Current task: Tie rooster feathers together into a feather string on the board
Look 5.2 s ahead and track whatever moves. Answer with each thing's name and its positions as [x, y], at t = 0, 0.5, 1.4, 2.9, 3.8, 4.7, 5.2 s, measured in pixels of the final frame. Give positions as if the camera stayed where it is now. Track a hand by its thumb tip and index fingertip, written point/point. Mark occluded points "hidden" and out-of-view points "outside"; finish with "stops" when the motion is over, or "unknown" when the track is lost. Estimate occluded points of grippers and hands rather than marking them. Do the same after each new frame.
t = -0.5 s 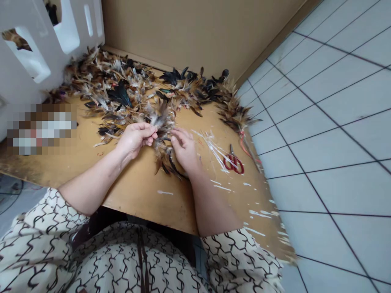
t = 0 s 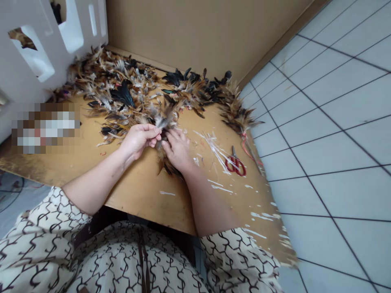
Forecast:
brown and black feather bunch: [166, 119] [165, 118] [170, 122] [175, 134] [180, 140] [183, 138] [166, 117]
dark-tipped brown feather: hidden [176, 133] [186, 133] [185, 136] hidden hidden hidden
left hand: [163, 131]/[160, 132] [162, 130]/[160, 133] [167, 136]/[164, 138] [168, 141]/[166, 143] [175, 149]/[168, 151] [174, 145]/[169, 148] [163, 130]/[161, 133]
right hand: [161, 141]/[160, 133] [176, 137]/[176, 135] [177, 137]/[182, 142] [169, 140]/[173, 145] [168, 145]/[168, 145] [179, 137]/[183, 144] [176, 144]/[176, 142]

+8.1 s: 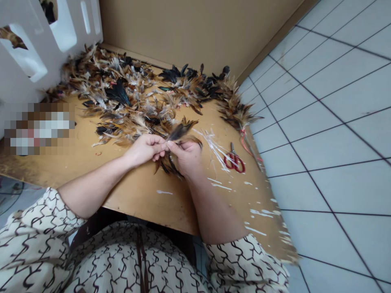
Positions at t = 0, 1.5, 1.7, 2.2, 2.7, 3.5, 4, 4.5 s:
brown and black feather bunch: [179, 132] [196, 133] [191, 136] [182, 140] [181, 140] [174, 132] [168, 120] [167, 117]
white tying string: hidden hidden hidden hidden hidden hidden [210, 141] [205, 128]
left hand: [167, 146]/[166, 151] [165, 140]/[165, 143] [164, 141]/[168, 141] [170, 148]/[167, 151] [171, 153]/[164, 154] [170, 146]/[162, 147] [164, 137]/[161, 138] [164, 135]/[161, 137]
right hand: [165, 141]/[166, 146] [178, 139]/[185, 146] [172, 139]/[174, 140] [164, 143]/[166, 145] [163, 143]/[166, 149] [210, 129]/[213, 131] [211, 149]/[209, 149] [206, 137]/[206, 138]

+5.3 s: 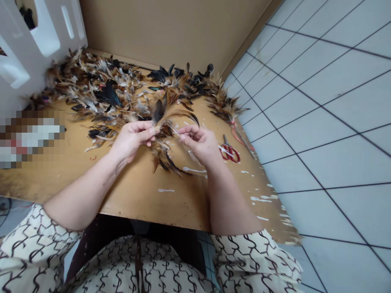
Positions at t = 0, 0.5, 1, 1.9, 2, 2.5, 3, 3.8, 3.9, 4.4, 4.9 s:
brown and black feather bunch: [162, 111] [157, 107] [149, 101] [158, 108] [166, 114] [170, 125] [173, 129] [189, 150] [191, 145] [167, 139] [181, 133]
white tying string: [176, 133] [164, 141] [162, 131] [160, 137] [162, 139] [164, 140] [164, 141] [172, 148] [170, 148] [158, 143] [164, 144]
left hand: [163, 130]/[156, 131] [159, 127]/[155, 128] [152, 121]/[147, 122] [160, 125]/[154, 130] [164, 131]/[159, 135] [160, 137]/[159, 142] [161, 140]/[158, 147] [169, 150]/[167, 156] [169, 147]/[166, 154] [153, 143]/[155, 147] [165, 143]/[161, 148]
right hand: [176, 136]/[177, 135] [170, 145]/[169, 144] [198, 143]/[188, 139] [168, 140]/[166, 146] [166, 141]/[163, 147] [169, 140]/[165, 147] [170, 139]/[167, 144] [170, 136]/[169, 147] [169, 137]/[167, 147] [162, 147]/[162, 158] [161, 142]/[161, 150]

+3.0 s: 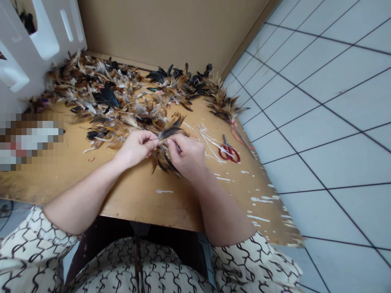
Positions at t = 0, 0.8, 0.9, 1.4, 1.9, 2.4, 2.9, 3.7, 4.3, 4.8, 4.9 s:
brown and black feather bunch: [170, 129] [186, 150] [189, 146] [165, 140] [179, 133] [162, 146] [170, 127] [179, 137] [166, 139] [161, 143] [164, 141]
white tying string: [162, 142] [169, 148] [167, 148] [155, 144] [162, 145] [159, 146] [158, 142] [164, 147] [155, 143] [160, 142] [163, 143]
left hand: [159, 141]/[156, 147] [167, 151]/[164, 157] [166, 148]/[163, 154] [151, 144]/[153, 148] [162, 143]/[158, 149] [153, 150]/[153, 155] [159, 139]/[155, 144] [163, 147]/[160, 151] [152, 143]/[153, 146] [157, 144]/[159, 147] [160, 146]/[163, 145]
right hand: [168, 139]/[165, 145] [168, 137]/[167, 147] [167, 137]/[165, 148] [159, 148]/[159, 159] [159, 143]/[159, 150] [162, 147]/[161, 157] [157, 148]/[158, 154] [158, 149]/[159, 152] [158, 144]/[157, 152] [163, 136]/[164, 143] [169, 133]/[171, 140]

